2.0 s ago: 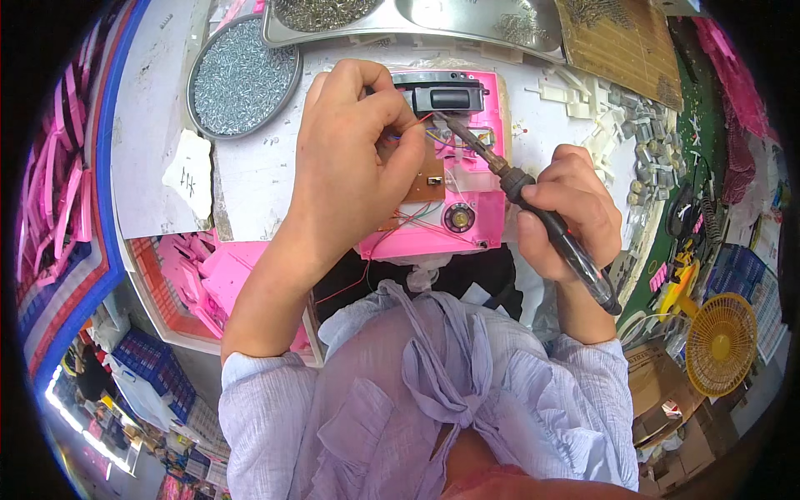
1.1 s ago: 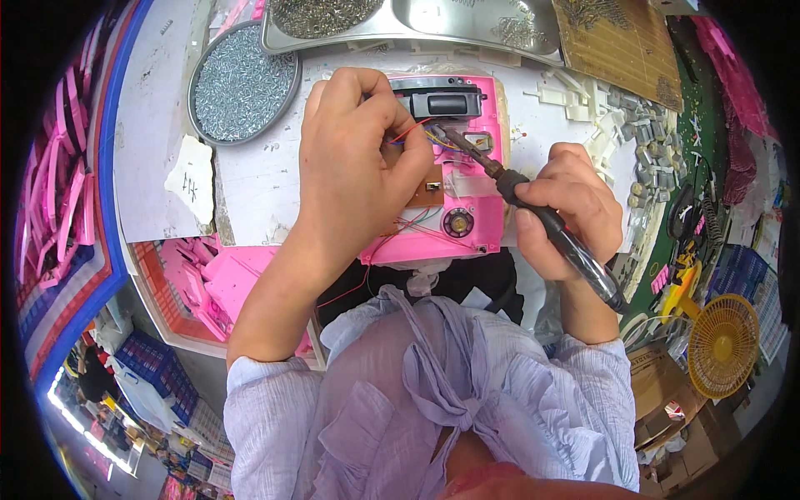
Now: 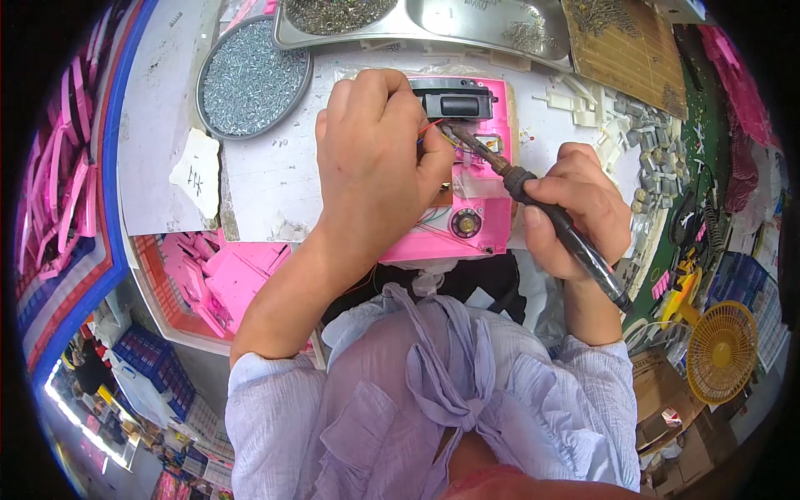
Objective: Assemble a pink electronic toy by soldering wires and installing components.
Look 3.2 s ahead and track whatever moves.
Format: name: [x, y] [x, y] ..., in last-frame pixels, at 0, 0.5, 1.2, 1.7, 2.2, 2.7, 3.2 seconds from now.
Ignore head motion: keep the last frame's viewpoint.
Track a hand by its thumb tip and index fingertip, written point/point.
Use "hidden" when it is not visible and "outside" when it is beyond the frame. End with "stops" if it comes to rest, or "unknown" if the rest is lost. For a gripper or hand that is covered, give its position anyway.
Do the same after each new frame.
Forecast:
soldering iron: [540, 204] [568, 214] [608, 222] [609, 229] [608, 230] [578, 244] [573, 241]
left hand: [423, 131]/[413, 127] [426, 134]/[415, 126] [465, 187]/[476, 172] [449, 209]/[460, 195] [444, 204]/[462, 191] [439, 204]/[440, 189] [437, 208]/[445, 190]
right hand: [521, 198]/[534, 182] [558, 221]/[576, 201] [598, 227]/[616, 209] [597, 233]/[617, 215] [596, 239]/[615, 219] [565, 252]/[562, 227] [557, 248]/[555, 224]

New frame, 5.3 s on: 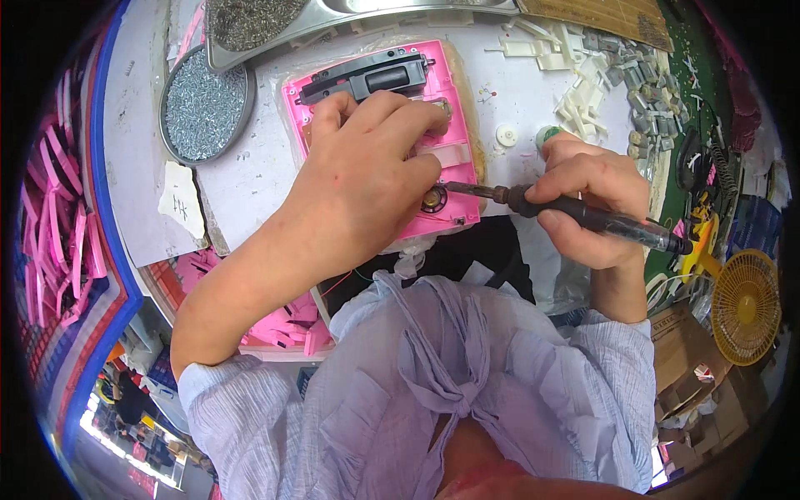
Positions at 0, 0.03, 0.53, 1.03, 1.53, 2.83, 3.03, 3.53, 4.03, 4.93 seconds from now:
soldering iron: [560, 207] [559, 208] [557, 218] [706, 230] [734, 259] [728, 194] [728, 194] [728, 194] [728, 194] hidden
left hand: [411, 186]/[417, 177] [411, 186]/[416, 177] [416, 190]/[422, 181] [411, 190]/[412, 177] [376, 193]/[397, 178] [402, 139]/[425, 111] [409, 139]/[419, 115] [407, 120]/[397, 100] [401, 129]/[399, 107] [391, 187]/[391, 168]
right hand: [541, 217]/[536, 192] [541, 218]/[536, 193] [534, 223]/[532, 198] [708, 236]/[709, 214] [737, 246]/[738, 242] [451, 112]/[470, 111] [457, 119]/[468, 108] [461, 175]/[470, 149] [446, 209]/[441, 190] [452, 211]/[449, 176]

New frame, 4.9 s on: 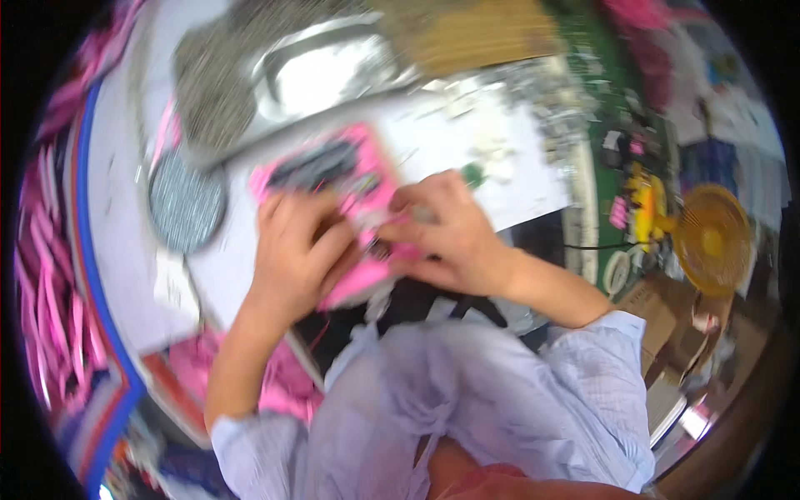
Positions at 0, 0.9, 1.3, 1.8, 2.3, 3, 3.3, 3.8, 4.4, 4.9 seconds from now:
pink toy housing with electronics: [344, 212] [334, 220] [347, 217] [344, 229] [342, 269] [354, 236] [342, 226] hidden hidden hidden
pink toy back cover: hidden outside [629, 99] [549, 112] [433, 152] [343, 204] [339, 211] [344, 209] [333, 220] [333, 220]
left hand: [349, 250]/[345, 234] [338, 250]/[332, 238] [351, 201]/[346, 190] [368, 165]/[370, 156] [357, 172]/[363, 94] [333, 232]/[262, 179] [325, 264]/[270, 222] [209, 222]/[203, 214] [187, 206]/[186, 215] [250, 211]/[248, 209]
right hand: [402, 256]/[390, 228] outside/[629, 1] [646, 143]/[675, 129] [578, 160]/[608, 103] [567, 24]/outside [412, 212]/[402, 158] [397, 219]/[367, 185] [414, 222]/[384, 188] [197, 182]/[195, 177] [217, 154]/[203, 142]

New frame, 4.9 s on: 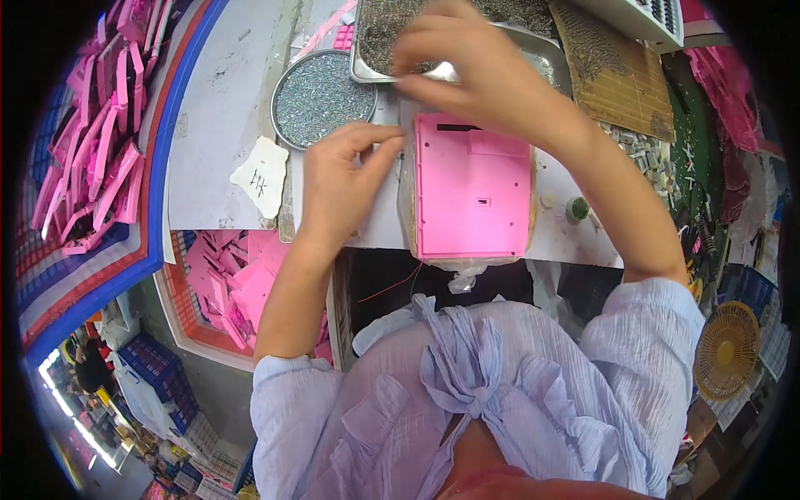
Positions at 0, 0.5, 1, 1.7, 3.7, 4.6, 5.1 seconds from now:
gray electric screwdriver: hidden hidden hidden hidden hidden [670, 296] [628, 308]
left hand: [399, 141]/[394, 138] [414, 138]/[404, 143] [428, 141]/[410, 147] [368, 112]/[351, 111] [326, 120]/[313, 128] [485, 226]/[484, 216] [477, 224]/[471, 220]
right hand: [408, 75]/[396, 57] [524, 126]/[521, 115] [540, 123]/[536, 114] [531, 198]/[531, 187] [663, 39]/outside [621, 318]/[624, 264] [564, 316]/[576, 295]

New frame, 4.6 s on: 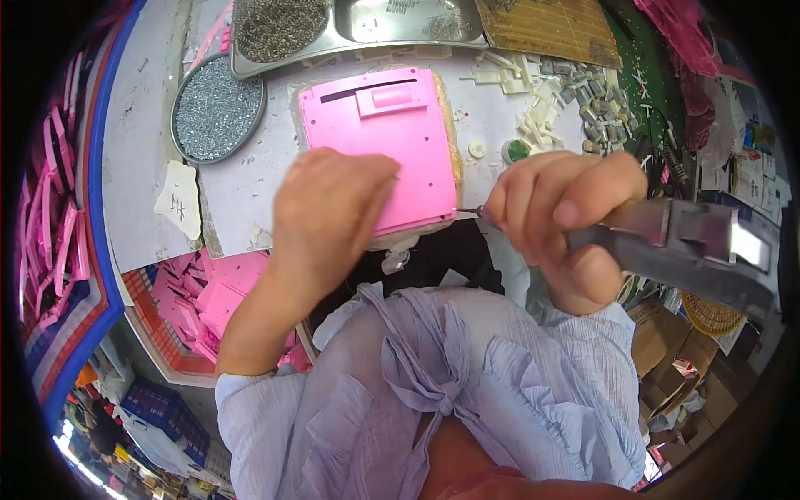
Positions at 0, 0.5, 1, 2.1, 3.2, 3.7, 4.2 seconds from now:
pink toy back cover: [380, 150] [379, 150] [375, 152] [369, 149] [349, 160] stops
gray electric screwdriver: [638, 244] [583, 271] [616, 171] [521, 5] outside [363, 22] [217, 137]
left hand: [397, 195]/[390, 185] [393, 194]/[383, 192] [396, 197]/[389, 187] [390, 192]/[383, 183] [232, 112]/[225, 124] [299, 163]/[289, 155] [316, 180]/[300, 164]
right hand: [568, 285]/[560, 210] [493, 289]/[507, 258] [486, 205]/[502, 184] [520, 59]/outside [244, 81]/[268, 67] [255, 124]/[279, 95] [205, 197]/[218, 132]

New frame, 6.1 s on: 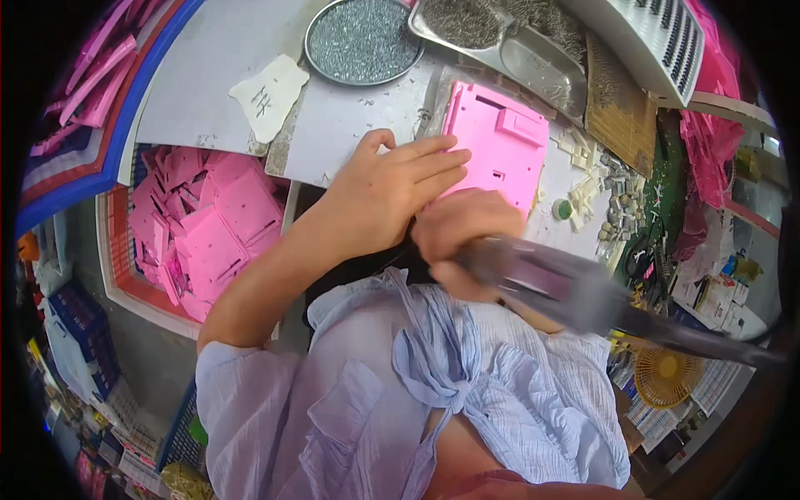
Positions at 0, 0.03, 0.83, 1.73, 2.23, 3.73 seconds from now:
pink toy back cover: [490, 156] [486, 157] [479, 159] [452, 158] [460, 161] [541, 162]
gray electric screwdriver: [531, 278] [558, 278] [571, 274] [553, 281] [599, 287] [671, 212]
left hand: [420, 198]/[459, 165] [417, 201]/[456, 168] [397, 196]/[452, 172] [413, 195]/[456, 178] [430, 233]/[435, 219] [482, 184]/[504, 164]
right hand: [425, 268]/[442, 255] [444, 270]/[454, 250] [486, 284]/[486, 239] [478, 281]/[478, 244] [562, 333]/[553, 273] [613, 165]/[614, 153]

